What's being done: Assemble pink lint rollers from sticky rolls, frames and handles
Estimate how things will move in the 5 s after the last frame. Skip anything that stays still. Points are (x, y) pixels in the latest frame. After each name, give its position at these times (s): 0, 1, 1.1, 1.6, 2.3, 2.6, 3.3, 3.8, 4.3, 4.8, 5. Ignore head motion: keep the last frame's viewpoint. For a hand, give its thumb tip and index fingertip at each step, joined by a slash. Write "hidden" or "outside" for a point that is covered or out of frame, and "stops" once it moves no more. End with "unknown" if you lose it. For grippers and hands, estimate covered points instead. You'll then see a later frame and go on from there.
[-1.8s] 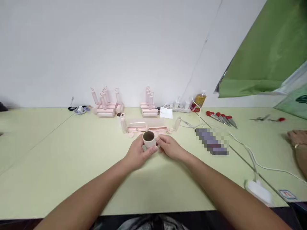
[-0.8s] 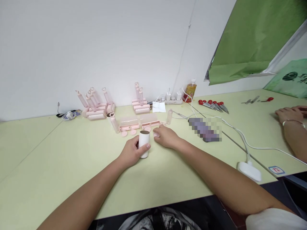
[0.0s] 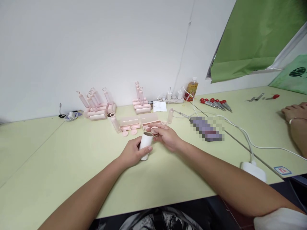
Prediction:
white sticky roll: (146, 146) (146, 148) (147, 148) (144, 145) (145, 145) (142, 149) (140, 142) (140, 135) (143, 137) (146, 140) (146, 139)
pink round end cap: (154, 130) (148, 135) (148, 135) (146, 131) (147, 131) (139, 134) hidden hidden hidden hidden hidden
pink round end cap: (148, 128) (148, 128) (148, 128) (148, 128) (148, 128) (148, 128) (153, 138) (153, 135) (155, 137) (152, 132) (152, 132)
left hand: (152, 147)/(147, 146) (154, 150)/(150, 148) (154, 149)/(150, 148) (151, 144)/(149, 144) (150, 145)/(146, 146) (146, 140)/(143, 134) (137, 131)/(134, 128) (136, 132)/(133, 131) (140, 137)/(137, 133) (151, 146)/(146, 143) (151, 146)/(146, 143)
right hand: (153, 130)/(147, 127) (150, 137)/(142, 131) (150, 136)/(143, 132) (149, 140)/(147, 123) (154, 136)/(155, 116) (155, 136)/(145, 125) (153, 141)/(150, 136) (152, 139)/(151, 136) (155, 125)/(146, 130) (149, 136)/(146, 123) (147, 143)/(147, 122)

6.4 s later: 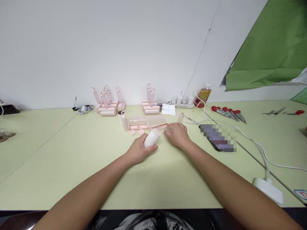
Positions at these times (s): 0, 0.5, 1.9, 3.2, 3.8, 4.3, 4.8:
white sticky roll: (152, 139) (148, 136) (150, 140) (151, 145) (150, 145) (150, 146) (147, 143)
pink round end cap: (156, 132) (150, 125) hidden hidden hidden hidden hidden
pink roller frame: (160, 127) (158, 144) (156, 152) (159, 145) (159, 145) (158, 144) (153, 145)
left hand: (157, 146)/(151, 143) (155, 139)/(150, 139) (155, 137)/(150, 146) (158, 153)/(154, 145) (159, 155)/(155, 144) (158, 156)/(151, 146) (156, 151)/(148, 143)
right hand: (166, 129)/(166, 126) (164, 132)/(158, 131) (156, 137)/(159, 142) (155, 148)/(162, 148) (153, 149)/(161, 148) (152, 150)/(156, 147) (153, 146)/(154, 143)

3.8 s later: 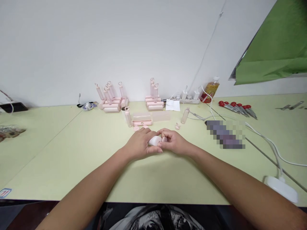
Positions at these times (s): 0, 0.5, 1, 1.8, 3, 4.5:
pink roller frame: (164, 141) (163, 139) (157, 141) (164, 138) (157, 145) (155, 145)
translucent pink handle: (185, 116) (185, 116) (185, 116) (185, 116) (187, 112) (156, 136)
left hand: (164, 151)/(159, 140) (163, 152)/(155, 142) (160, 147)/(152, 139) (164, 147)/(157, 140) (155, 144)/(154, 138) (154, 138)/(151, 137)
right hand: (157, 145)/(166, 144) (157, 146)/(160, 142) (157, 142)/(158, 139) (156, 138)/(156, 137) (181, 117)/(182, 114) (161, 144)/(166, 143)

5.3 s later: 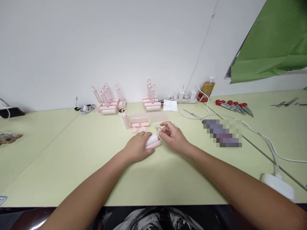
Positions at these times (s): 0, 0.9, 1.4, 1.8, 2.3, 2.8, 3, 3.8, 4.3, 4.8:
white sticky roll: (151, 140) (147, 135) (146, 137) (145, 137) (142, 137) stops
pink roller frame: (153, 145) (153, 137) (151, 140) hidden hidden hidden hidden hidden hidden hidden
translucent pink handle: (161, 130) (187, 112) (177, 122) (165, 146) (167, 140) (169, 133) (167, 134) (175, 136) (175, 137) (174, 138)
pink handle cap with loop: (175, 126) (175, 126) (172, 130) (164, 143) (165, 143) (155, 141) (154, 141) (155, 144) stops
left hand: (153, 150)/(152, 140) (149, 140)/(147, 129) (149, 139)/(145, 135) (158, 144)/(163, 142) (161, 148)/(161, 146) (151, 144)/(150, 148) (152, 143)/(151, 149) (159, 150)/(161, 145) (160, 149)/(161, 147) (161, 151)/(160, 151)
right hand: (160, 133)/(160, 127) (184, 110)/(190, 107) (172, 127)/(174, 127) (155, 141)/(157, 141) (158, 131)/(163, 136) (178, 118)/(172, 127) (168, 127)/(168, 130) (164, 139)/(159, 140) (168, 133)/(158, 142) (164, 137)/(159, 143)

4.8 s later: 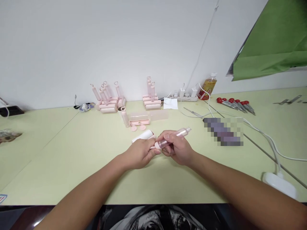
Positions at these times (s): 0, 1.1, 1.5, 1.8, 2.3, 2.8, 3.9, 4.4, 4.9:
white sticky roll: (142, 136) (147, 136) (140, 131) (141, 132) (143, 131) (144, 131) (145, 134) (146, 131) (144, 135)
pink roller frame: hidden (150, 141) (145, 133) (147, 134) (148, 137) (149, 137) (150, 139) (151, 135) (149, 140)
translucent pink handle: (174, 137) (167, 129) (156, 141) (156, 140) (157, 140) (157, 141) (160, 142) (160, 139) (158, 144)
clear roller cover: (159, 115) (159, 115) (159, 115) (159, 115) (159, 115) (159, 115) (160, 114) (161, 102) (139, 125)
left hand: (161, 151)/(160, 149) (150, 146)/(147, 133) (147, 127)/(146, 126) (148, 130)/(147, 126) (150, 133)/(149, 125) (151, 133)/(149, 124) (160, 115)/(159, 107) (162, 101)/(159, 98) (140, 127)/(140, 122)
right hand: (164, 136)/(159, 142) (160, 130)/(163, 129) (154, 144)/(153, 145) (154, 144)/(152, 145) (154, 144)/(153, 144) (154, 144)/(154, 146) (151, 144)/(153, 148) (153, 141)/(153, 144) (150, 145)/(154, 149)

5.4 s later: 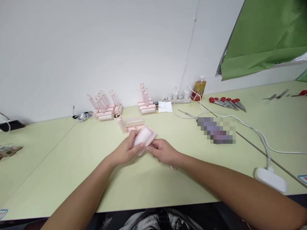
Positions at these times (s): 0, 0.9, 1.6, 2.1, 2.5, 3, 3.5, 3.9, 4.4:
white sticky roll: (142, 139) (116, 111) (88, 116) (99, 108) (98, 109) (99, 108) (101, 108) (101, 108) hidden
pink roller frame: (148, 144) (109, 108) (83, 115) (96, 106) (96, 106) (97, 105) (98, 107) (98, 107) hidden
translucent pink handle: (154, 148) (87, 98) (73, 106) (91, 97) (93, 95) stops
pink handle cap with loop: (173, 167) (60, 87) (62, 98) (87, 88) (89, 87) stops
clear roller cover: (142, 138) (117, 111) (90, 116) (100, 108) (100, 109) (101, 108) (102, 108) (102, 108) hidden
white sticky roll: (118, 119) (118, 119) (118, 119) (118, 119) (118, 119) (118, 119) (118, 119) (118, 120) (102, 117)
left hand: (143, 144)/(144, 135) (113, 118)/(102, 111) (89, 118)/(84, 120) (102, 113)/(97, 111) (100, 114)/(97, 111) (101, 115)/(99, 113) (90, 105)/(86, 100) (114, 121)/(117, 117) (98, 116)/(96, 118)
right hand: (146, 148)/(149, 153) (147, 145)/(143, 153) (144, 153)/(143, 156) (145, 155)/(144, 156) (145, 156)/(143, 156) (145, 156)/(143, 156) (145, 156)/(143, 157) (145, 156)/(143, 157) (144, 156)/(141, 147)

